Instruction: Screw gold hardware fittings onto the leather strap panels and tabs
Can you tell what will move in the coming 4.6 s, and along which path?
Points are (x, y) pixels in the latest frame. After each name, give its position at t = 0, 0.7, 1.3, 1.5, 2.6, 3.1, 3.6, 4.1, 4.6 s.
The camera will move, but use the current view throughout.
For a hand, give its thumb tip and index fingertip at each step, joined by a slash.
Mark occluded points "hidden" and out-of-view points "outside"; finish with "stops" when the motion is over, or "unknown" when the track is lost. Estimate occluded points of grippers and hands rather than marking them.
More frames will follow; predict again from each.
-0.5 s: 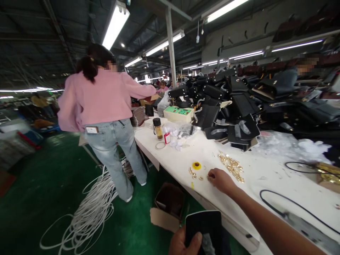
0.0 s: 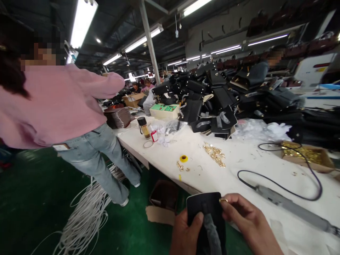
black and beige leather panel with strap: (206, 228) (261, 246) (273, 250) (273, 250) (264, 241) outside outside outside outside
gold hardware fitting: (223, 201) (269, 236) (280, 247) (281, 248) (274, 244) hidden hidden hidden hidden
left hand: (204, 214)/(206, 212) (260, 241)/(255, 233) outside/(272, 249) outside/(276, 249) outside/(270, 251) outside/(284, 244) (282, 236)/(260, 206) (287, 238)/(276, 224) (273, 221)/(268, 206)
right hand: (222, 204)/(221, 207) (274, 245)/(271, 242) outside outside outside/(275, 249) outside/(282, 254) (303, 246)/(296, 254) (302, 247)/outside (283, 224)/(295, 236)

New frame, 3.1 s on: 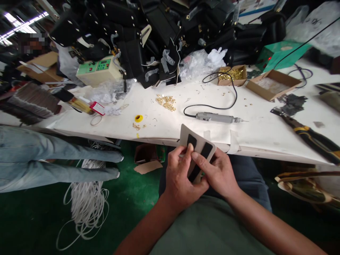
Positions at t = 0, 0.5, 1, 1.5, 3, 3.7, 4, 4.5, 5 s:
black and beige leather panel with strap: (197, 154) (199, 165) (203, 161) (206, 158) (200, 153) stops
left hand: (201, 172)/(191, 145) (196, 141)/(186, 129) (202, 141)/(199, 135) (202, 135)/(201, 127) (201, 135)/(204, 131) stops
right hand: (192, 154)/(193, 151) (204, 140)/(203, 147) (207, 141)/(210, 146) (206, 133)/(211, 137) (237, 116)/(236, 118) (260, 114)/(259, 115) (258, 114)/(257, 116) (263, 117)/(260, 118) (268, 119)/(265, 119)

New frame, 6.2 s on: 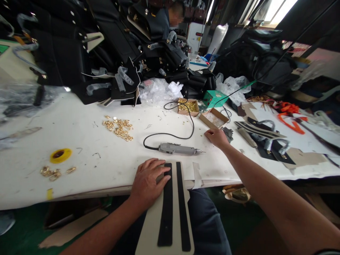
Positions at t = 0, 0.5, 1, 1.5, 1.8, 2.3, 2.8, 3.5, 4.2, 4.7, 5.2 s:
black and beige leather panel with strap: (168, 208) (167, 208) (167, 207) (168, 209) (167, 208) (168, 208) (168, 206) (174, 204) (177, 209) (176, 207) (175, 205)
right hand: (207, 134)/(206, 136) (209, 148)/(208, 148) (206, 136)/(206, 138) (203, 134)/(202, 136) (202, 134)/(202, 137) (203, 135)/(202, 136) (203, 134)/(203, 136) (202, 137)/(202, 138) (171, 173)/(172, 174) (169, 173)/(173, 173) (176, 162)/(177, 160)

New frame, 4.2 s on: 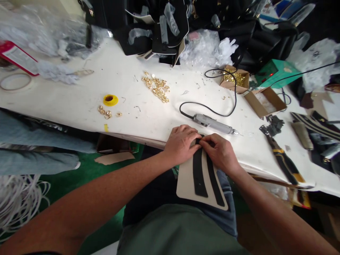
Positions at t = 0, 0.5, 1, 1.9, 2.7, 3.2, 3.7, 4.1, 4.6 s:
grey electric screwdriver: (215, 125) (215, 125) (215, 125) (264, 115) (247, 123) (242, 120) (238, 118) (235, 117) (203, 116)
black and beige leather panel with strap: (201, 171) (201, 170) (199, 168) (198, 168) (200, 173) (200, 173) (199, 173) (200, 168) (195, 160)
right hand: (202, 141)/(201, 143) (199, 141)/(202, 142) (211, 133)/(210, 132) (245, 116)/(240, 117) (214, 123)/(217, 134) unknown

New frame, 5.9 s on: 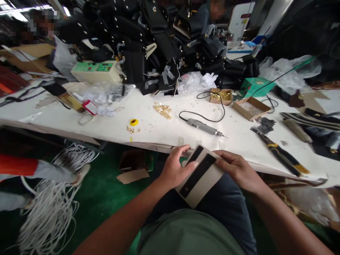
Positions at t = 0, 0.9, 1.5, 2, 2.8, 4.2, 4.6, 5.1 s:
black and beige leather panel with strap: (199, 176) (142, 155) (136, 167) (129, 169) (172, 159) (180, 162) (180, 162) (192, 162)
gold hardware fitting: (138, 130) (138, 130) (138, 133) (143, 129) (175, 154) (184, 157) hidden hidden
left hand: (193, 161)/(190, 147) (153, 163)/(137, 149) (127, 166)/(134, 162) (121, 163)/(130, 162) (169, 162)/(174, 164) (183, 169)/(193, 159) (185, 176)/(187, 156) (201, 185)/(187, 152)
right hand: (216, 160)/(207, 155) (131, 145)/(134, 148) (137, 132)/(138, 135) (143, 132)/(146, 133) (176, 156)/(176, 158) (187, 167)/(183, 164) (178, 181)/(182, 159) (190, 158)/(190, 163)

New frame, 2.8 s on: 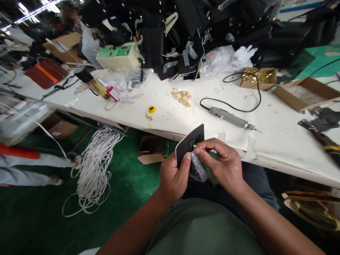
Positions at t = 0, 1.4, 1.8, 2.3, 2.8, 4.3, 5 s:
black and beige leather panel with strap: (192, 152) (203, 156) (202, 157) (215, 157) (223, 161) (221, 162) (219, 162)
gold hardware fitting: (196, 146) (206, 150) hidden hidden hidden hidden hidden
small gold screw: hidden hidden hidden hidden (221, 180) (218, 177) (216, 174)
left hand: (189, 155)/(194, 157) (206, 165)/(219, 155) (207, 172)/(211, 152) (223, 183)/(210, 145) (218, 143)/(215, 138) (219, 139)/(221, 135) (219, 137)/(222, 134)
right hand: (196, 149)/(197, 151) (209, 162)/(204, 158) (198, 176)/(203, 153) (215, 153)/(212, 158) (228, 140)/(221, 145) (224, 137)/(226, 141) (223, 136)/(225, 138)

